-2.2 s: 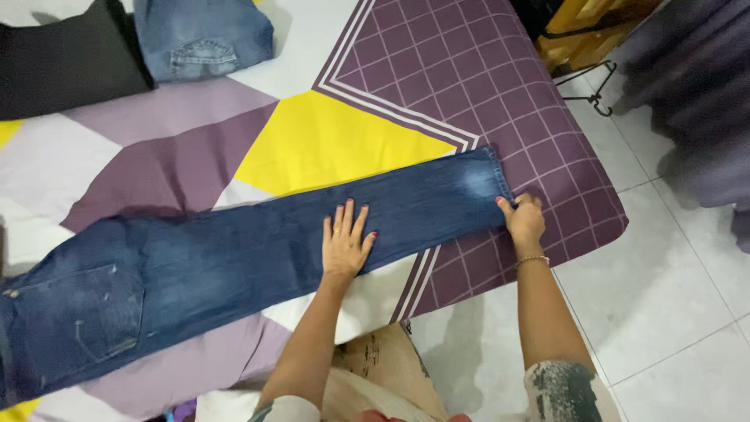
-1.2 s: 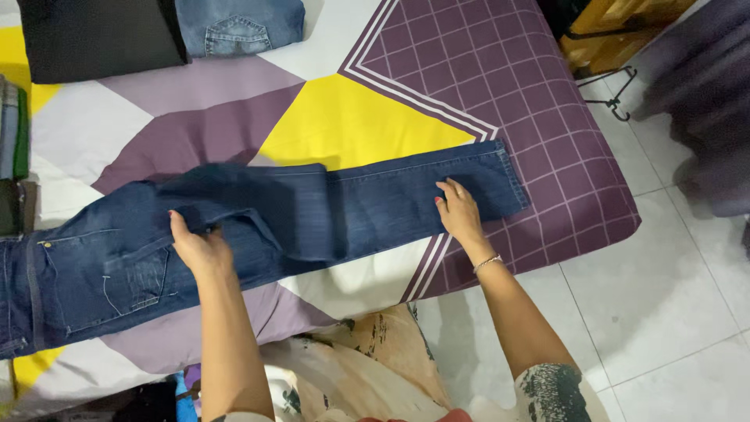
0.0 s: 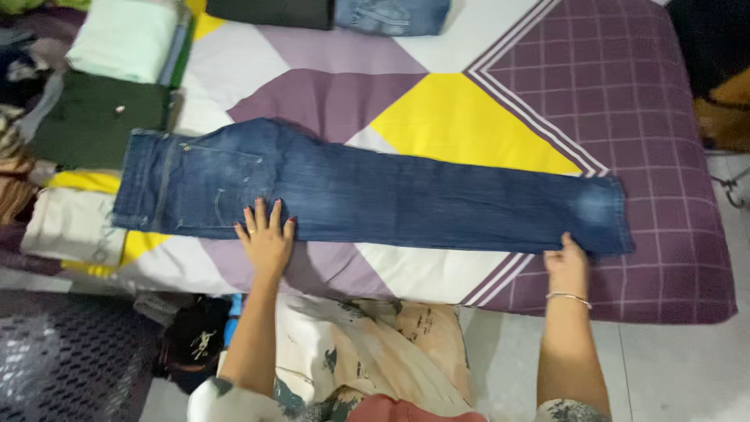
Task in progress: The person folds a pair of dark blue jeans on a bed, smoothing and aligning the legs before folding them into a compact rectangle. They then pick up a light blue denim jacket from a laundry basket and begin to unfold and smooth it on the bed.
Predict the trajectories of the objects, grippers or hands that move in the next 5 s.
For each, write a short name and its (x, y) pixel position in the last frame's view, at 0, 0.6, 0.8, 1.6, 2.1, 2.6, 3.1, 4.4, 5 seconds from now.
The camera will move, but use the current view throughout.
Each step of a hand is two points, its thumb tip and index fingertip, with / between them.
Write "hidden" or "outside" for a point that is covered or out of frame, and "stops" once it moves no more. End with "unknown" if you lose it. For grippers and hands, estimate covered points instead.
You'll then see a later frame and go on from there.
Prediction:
dark blue jeans: (357, 197) (360, 188) (365, 199) (349, 186) (352, 188) (356, 192) (329, 176) (354, 187) (347, 186)
left hand: (293, 219)/(279, 200) (274, 216)/(261, 199) (268, 186)/(256, 169) (274, 176)/(259, 152) (276, 176)/(260, 151) (287, 198)/(272, 170) (221, 153)/(221, 155) (299, 129)/(293, 122) (295, 115)/(289, 113)
right hand: (569, 224)/(565, 221) (388, 179)/(384, 175) (328, 153)/(324, 148) (283, 119)/(306, 125) (293, 116)/(312, 127) (305, 116)/(310, 120) (292, 112)/(294, 93) (321, 174)/(321, 149) (340, 139)/(346, 136)

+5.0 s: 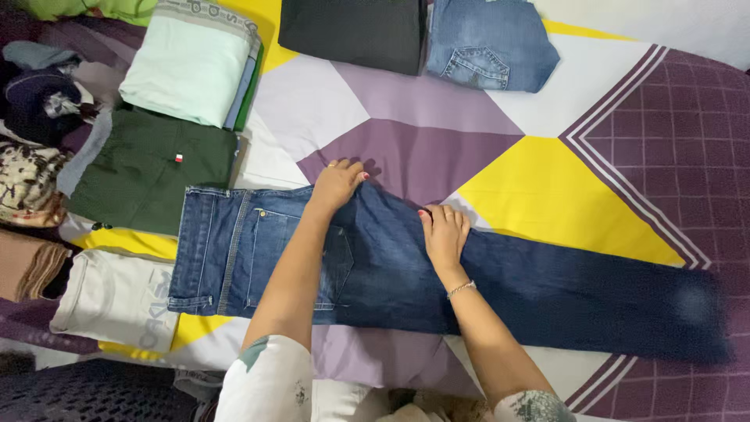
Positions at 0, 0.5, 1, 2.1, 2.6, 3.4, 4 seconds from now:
dark blue jeans: (428, 272) (430, 274) (424, 281) (424, 281) (424, 281) (424, 281) (410, 275)
left hand: (368, 177)/(360, 171) (355, 166)/(343, 159) (382, 240)/(377, 208) (414, 263)/(414, 233) (446, 292)/(443, 265) (492, 302)/(491, 272) (455, 240)/(457, 221)
right hand: (421, 215)/(428, 211) (426, 212)/(439, 218) (383, 293)/(385, 264) (471, 277)/(492, 254) (608, 301)/(636, 293) (657, 297)/(675, 283) (488, 328)/(480, 325)

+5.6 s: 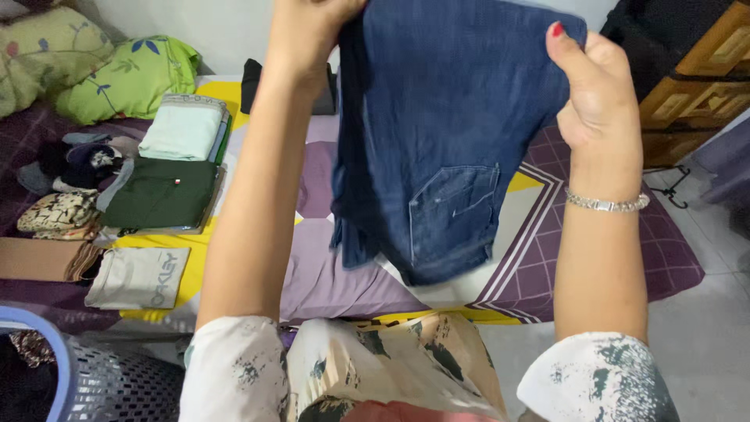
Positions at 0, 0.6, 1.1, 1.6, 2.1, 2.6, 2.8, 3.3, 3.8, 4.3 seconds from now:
dark blue jeans: (434, 123) (446, 139) (495, 28) (443, 184) (423, 190) (405, 209) (401, 208) (409, 207) (404, 200) (407, 209)
left hand: outside/(354, 5) outside/(398, 15) outside (387, 232)/(380, 235) (354, 216)/(349, 216) (336, 236)/(328, 237) (329, 241)/(321, 240) (348, 252)/(338, 252) (362, 248)/(359, 244) (337, 252)/(336, 256)
right hand: (553, 31)/(541, 29) (570, 62)/(575, 55) outside (451, 261)/(451, 262) (412, 270)/(415, 275) (383, 284)/(385, 283) (381, 287)/(386, 283) (380, 251)/(385, 248) (371, 261)/(381, 239) (369, 260)/(380, 240)

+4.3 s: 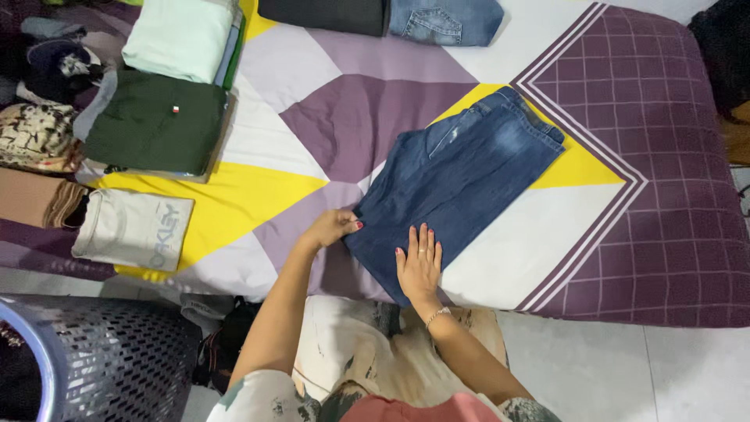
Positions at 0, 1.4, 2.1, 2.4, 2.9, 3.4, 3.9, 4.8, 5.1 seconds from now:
left hand: (358, 225)/(355, 226) (355, 215)/(343, 221) (390, 241)/(376, 216) (390, 241)/(375, 214) (385, 243)/(365, 216) (381, 248)/(362, 220) (380, 247)/(361, 218) (403, 231)/(387, 205) (406, 230)/(387, 203)
right hand: (398, 247)/(414, 225) (397, 246)/(413, 224) (397, 148)/(397, 138) (387, 144)/(393, 140) (383, 252)/(371, 226) (439, 182)/(432, 160) (481, 137)/(483, 118) (478, 121)/(488, 125) (493, 107)/(497, 112)

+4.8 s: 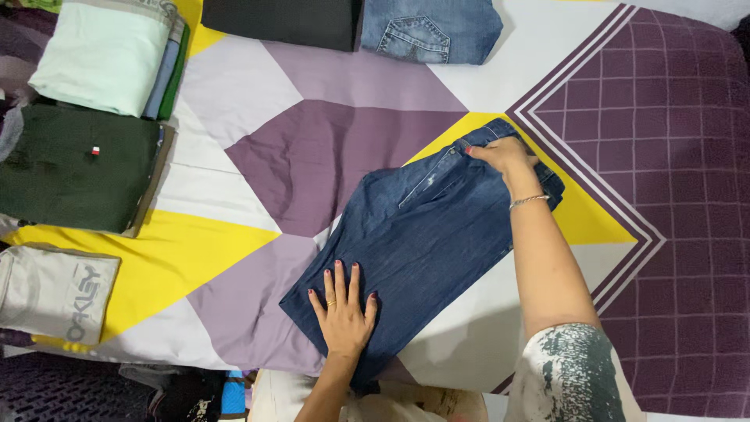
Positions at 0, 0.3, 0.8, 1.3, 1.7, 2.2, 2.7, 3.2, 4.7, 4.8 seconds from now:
left hand: (372, 295)/(353, 265) (375, 294)/(353, 263) (396, 291)/(366, 253) (428, 282)/(397, 231) (429, 288)/(398, 232) (425, 278)/(404, 237) (439, 283)/(402, 233) (467, 203)/(479, 183) (423, 201)/(426, 175) (429, 229)/(437, 204)
right hand: (472, 154)/(484, 157) (492, 134)/(497, 138) (524, 161)/(530, 170) (535, 173)/(534, 178) (537, 180)/(553, 178) (404, 257)/(402, 228) (475, 178)/(483, 151) (471, 209)/(484, 188) (458, 223)/(474, 203) (430, 233)/(445, 214)

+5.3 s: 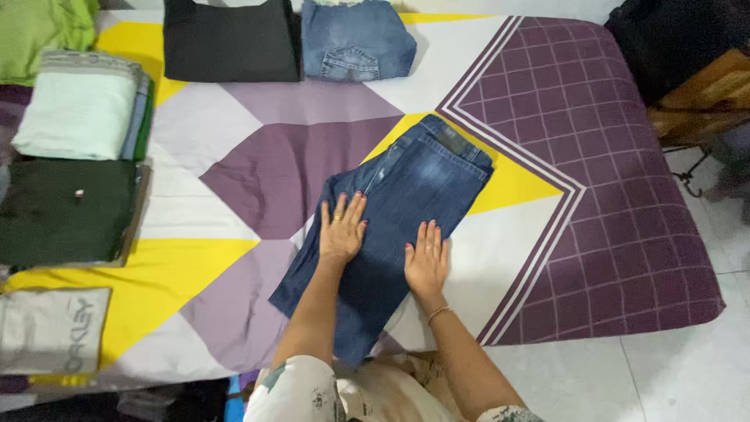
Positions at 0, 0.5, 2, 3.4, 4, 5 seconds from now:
dark blue jeans: (382, 232) (382, 232) (394, 231) (303, 296) (283, 320) (336, 292)
left hand: (366, 221)/(363, 195) (370, 271)/(366, 244) (337, 299)/(335, 296) (179, 382)/(164, 356) (178, 383)/(149, 339) (244, 353)/(216, 298)
right hand: (408, 244)/(425, 222) (380, 260)/(393, 237) (351, 354)/(342, 323) (282, 222)/(281, 207) (311, 247)/(293, 228) (325, 299)/(312, 286)

